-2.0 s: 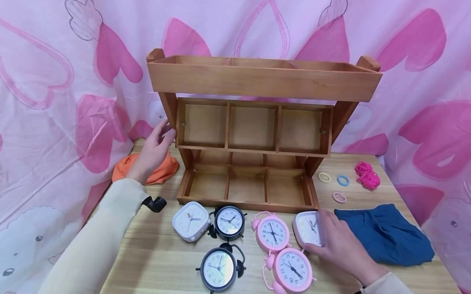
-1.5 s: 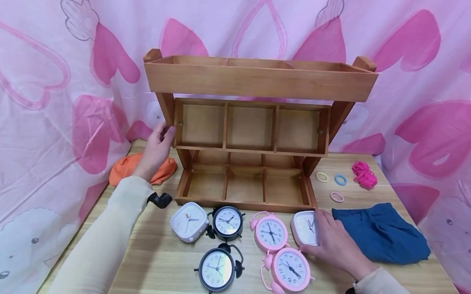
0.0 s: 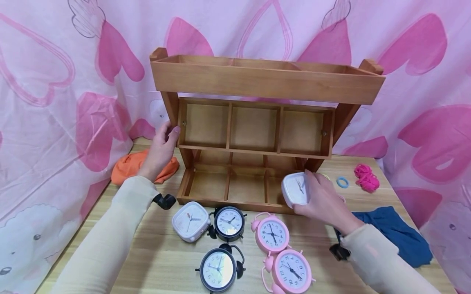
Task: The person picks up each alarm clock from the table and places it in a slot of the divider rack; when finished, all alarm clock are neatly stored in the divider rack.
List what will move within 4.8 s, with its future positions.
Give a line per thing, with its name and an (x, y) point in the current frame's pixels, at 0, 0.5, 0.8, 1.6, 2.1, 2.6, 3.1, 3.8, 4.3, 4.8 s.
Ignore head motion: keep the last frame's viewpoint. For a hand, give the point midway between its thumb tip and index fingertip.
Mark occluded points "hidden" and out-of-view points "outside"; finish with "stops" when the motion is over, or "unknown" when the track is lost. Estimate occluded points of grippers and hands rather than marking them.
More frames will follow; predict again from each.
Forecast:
white square alarm clock: (297, 189) (284, 187) stops
pink twin-bell alarm clock: (292, 271) (292, 271) (292, 271) (292, 271) (292, 271) (291, 271) (292, 271) (293, 271) (297, 231) (272, 187)
right hand: (300, 189) (287, 187) (286, 187) (299, 222) (295, 262) (291, 272) (292, 272) (294, 271) (298, 234) (273, 190)

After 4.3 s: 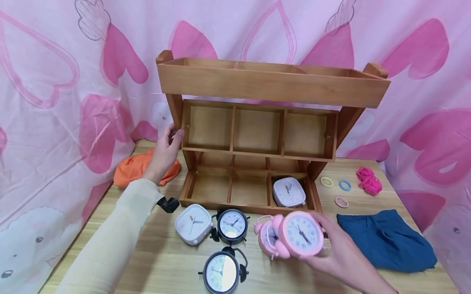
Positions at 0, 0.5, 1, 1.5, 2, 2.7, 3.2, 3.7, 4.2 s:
pink twin-bell alarm clock: (301, 234) (276, 190) (256, 187) stops
pink twin-bell alarm clock: (271, 237) (271, 237) (271, 237) (271, 237) (271, 237) (276, 237) (275, 237) (281, 236) (252, 199)
right hand: (302, 237) (276, 192) (256, 189) (255, 190) (279, 208) (276, 238) (274, 238) (281, 235) (252, 200)

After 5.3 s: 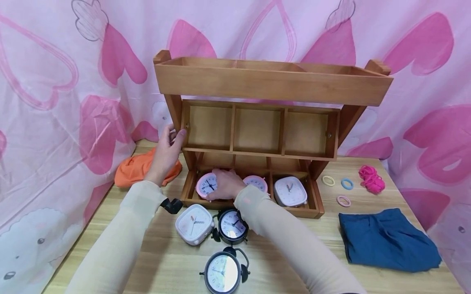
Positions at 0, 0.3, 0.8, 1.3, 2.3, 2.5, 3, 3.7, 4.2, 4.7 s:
black twin-bell alarm clock: (233, 225) (233, 225) (233, 225) (233, 225) (233, 225) (234, 226) (242, 226) (311, 152) (318, 137) (316, 140)
right hand: (208, 185) (212, 186) (229, 196) (245, 224) (235, 226) (237, 227) (246, 226) (316, 156) (323, 138) (322, 141)

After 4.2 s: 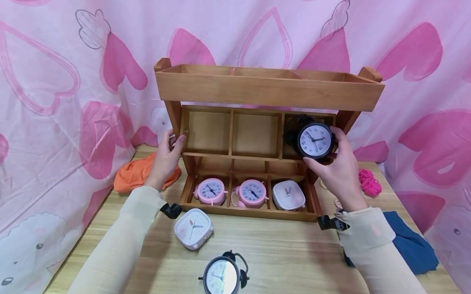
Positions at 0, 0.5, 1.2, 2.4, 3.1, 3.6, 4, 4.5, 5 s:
black twin-bell alarm clock: (222, 277) (222, 277) (222, 277) (221, 277) (222, 263) (250, 189) (264, 146) (255, 135) (251, 136)
right hand: (320, 142) (319, 145) (317, 157) (220, 273) (221, 263) (251, 191) (266, 148) (258, 136) (255, 137)

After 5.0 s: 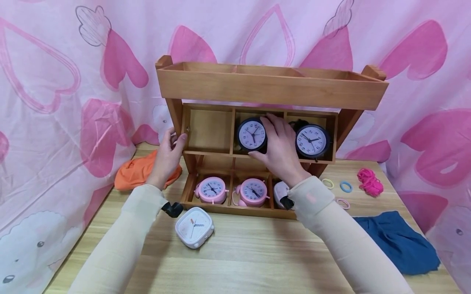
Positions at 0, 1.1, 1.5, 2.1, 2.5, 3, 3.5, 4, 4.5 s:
white square alarm clock: (194, 227) (194, 227) (194, 227) (193, 228) (191, 227) (197, 225) (209, 178) (202, 138) (203, 131)
right hand: (256, 136) (233, 169) (210, 216) (193, 232) (189, 230) (198, 227) (210, 182) (200, 144) (201, 136)

